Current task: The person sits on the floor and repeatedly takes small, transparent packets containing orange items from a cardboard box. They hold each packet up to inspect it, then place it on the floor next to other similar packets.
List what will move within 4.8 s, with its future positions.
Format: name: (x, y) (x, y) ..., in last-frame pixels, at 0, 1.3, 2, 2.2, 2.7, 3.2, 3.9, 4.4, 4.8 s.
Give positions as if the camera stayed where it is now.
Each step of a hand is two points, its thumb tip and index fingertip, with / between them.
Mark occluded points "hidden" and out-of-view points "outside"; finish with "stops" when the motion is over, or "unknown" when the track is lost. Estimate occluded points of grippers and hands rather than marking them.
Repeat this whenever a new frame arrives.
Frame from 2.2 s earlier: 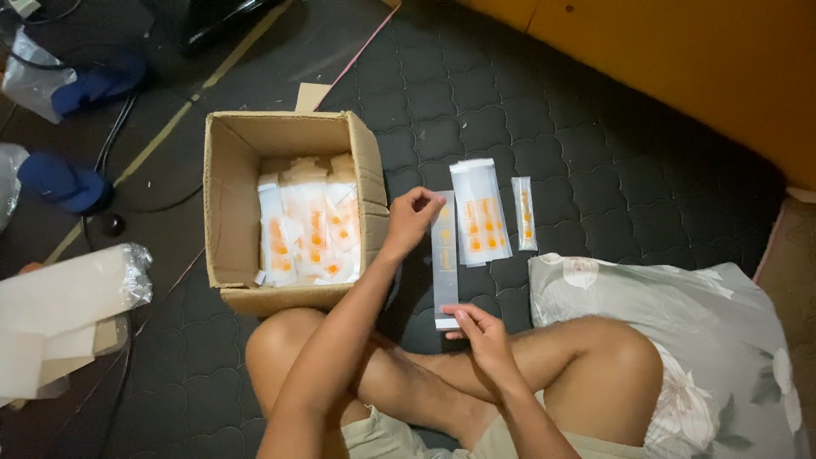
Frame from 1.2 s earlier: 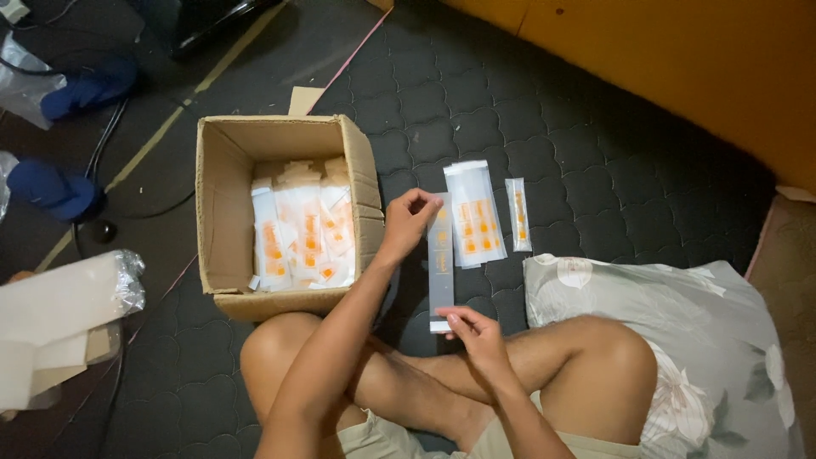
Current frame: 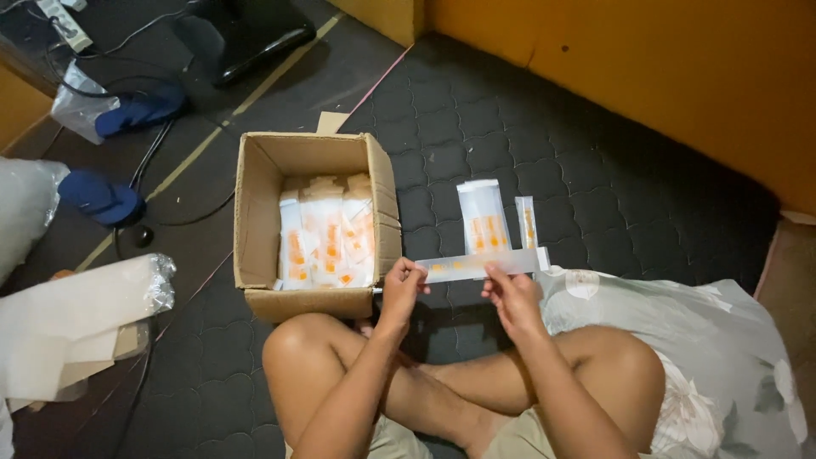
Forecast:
clear plastic packet with orange print: (481, 265) (479, 264) (481, 264) (498, 269) (472, 295) (460, 279) (455, 270) stops
left hand: (424, 272)/(422, 273) (422, 267)/(421, 265) (424, 269)/(423, 266) (437, 286)/(437, 284) (469, 279)/(468, 269) (454, 233)/(454, 234) (446, 223)/(447, 228) stops
right hand: (489, 265)/(491, 267) (519, 265)/(515, 271) (521, 265)/(516, 268) (533, 261)/(528, 261) (476, 280)/(473, 283) (464, 302)/(462, 299) (460, 329)/(460, 327) stops

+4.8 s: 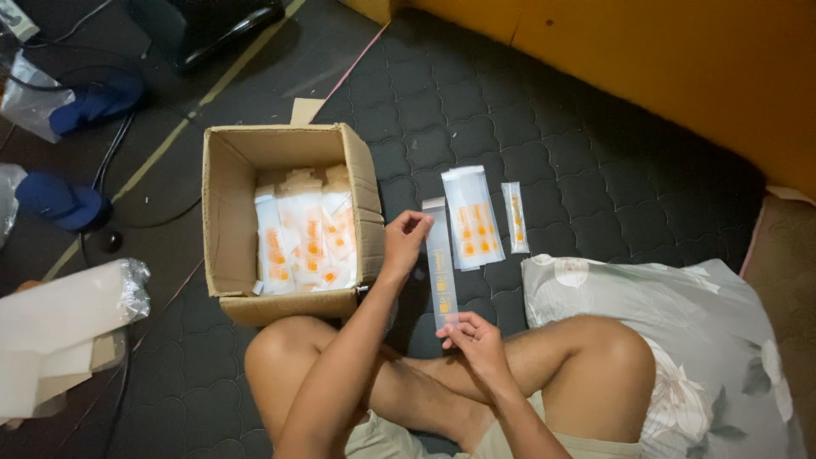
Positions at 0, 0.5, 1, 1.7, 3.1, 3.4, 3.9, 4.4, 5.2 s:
clear plastic packet with orange print: (441, 265) (447, 251) (487, 286) (452, 264) (448, 262) (450, 263) (483, 286) (462, 285) (449, 273)
left hand: (430, 218)/(431, 222) (419, 212)/(420, 217) (443, 285)/(440, 287) (406, 272)/(405, 274) (402, 268)/(401, 269) (405, 271)/(404, 271) (439, 311)/(444, 267) (460, 261)/(460, 261) (435, 210)/(436, 214)
right hand: (447, 326)/(447, 324) (479, 305)/(478, 305) (459, 284)/(468, 277) (505, 256)/(509, 253) (511, 260)/(506, 257) (511, 258)/(506, 254) (515, 254)/(509, 252) (468, 265)/(465, 252) (459, 317)/(450, 307)

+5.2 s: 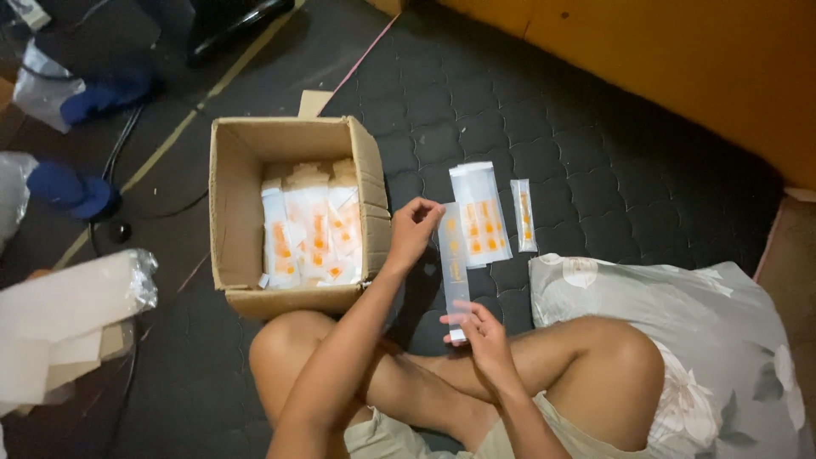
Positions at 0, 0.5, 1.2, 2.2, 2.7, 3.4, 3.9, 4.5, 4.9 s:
clear plastic packet with orange print: (454, 272) (451, 269) (448, 270) (477, 274) (459, 268) (457, 272) (461, 270) (473, 223) (471, 215)
left hand: (441, 207)/(442, 211) (439, 206)/(441, 210) (438, 206)/(439, 211) (449, 261)/(463, 235) (456, 224)/(452, 228) (453, 221)/(452, 226) (458, 219)/(458, 224) (468, 180)/(464, 185) (463, 184)/(454, 181)
right hand: (462, 316)/(454, 306) (461, 316)/(451, 307) (456, 317)/(448, 310) (517, 258)/(476, 261) (475, 292)/(456, 290) (463, 339)/(457, 332) (465, 336)/(461, 327) (480, 278)/(479, 269) (475, 264)/(477, 259)

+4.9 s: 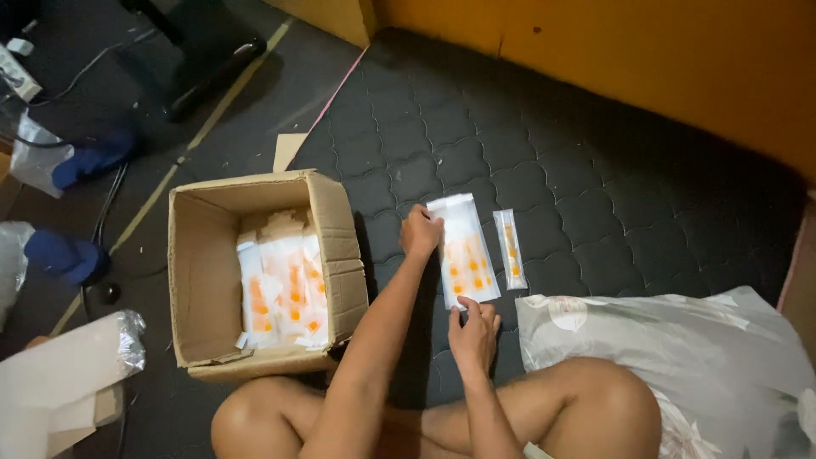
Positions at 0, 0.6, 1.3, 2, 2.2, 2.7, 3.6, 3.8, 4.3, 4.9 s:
clear plastic packet with orange print: hidden hidden (289, 282) (303, 277) (395, 336) (411, 351) (415, 336) (418, 336) (414, 336) (435, 357)
left hand: (440, 222)/(430, 219) (371, 263)/(366, 265) (290, 269)/(286, 269) (261, 282)/(281, 270) (366, 338)/(366, 328) (371, 350)/(371, 357) (362, 337)/(365, 337) (366, 337)/(369, 337) (364, 334)/(367, 332) (413, 377)/(425, 353)
right hand: (457, 309)/(460, 303) (366, 303)/(364, 295) (283, 273)/(297, 268) (297, 281)/(296, 277) (392, 340)/(391, 338) (430, 352)/(433, 347) (483, 329)/(484, 322) (486, 330)/(488, 323) (480, 335)/(482, 328) (443, 346)/(446, 331)

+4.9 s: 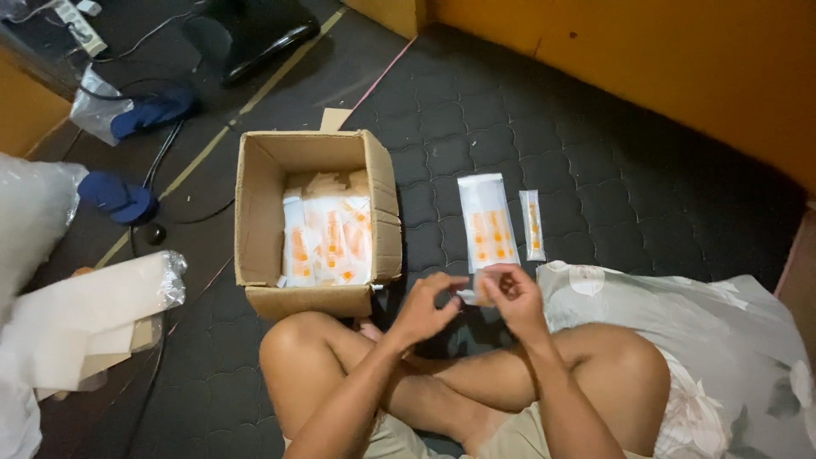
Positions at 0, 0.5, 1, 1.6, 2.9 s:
clear plastic packet with orange print: (477, 288) (463, 288) (455, 291) (453, 289) (495, 304)
left hand: (457, 302)/(470, 282) (457, 238)/(457, 242) (446, 231)/(448, 234) (445, 230)/(447, 233) (440, 295)/(437, 292)
right hand: (483, 282)/(487, 269) (465, 295)/(473, 275) (461, 333)/(461, 325) (457, 332)/(458, 325) (446, 290)/(447, 297)

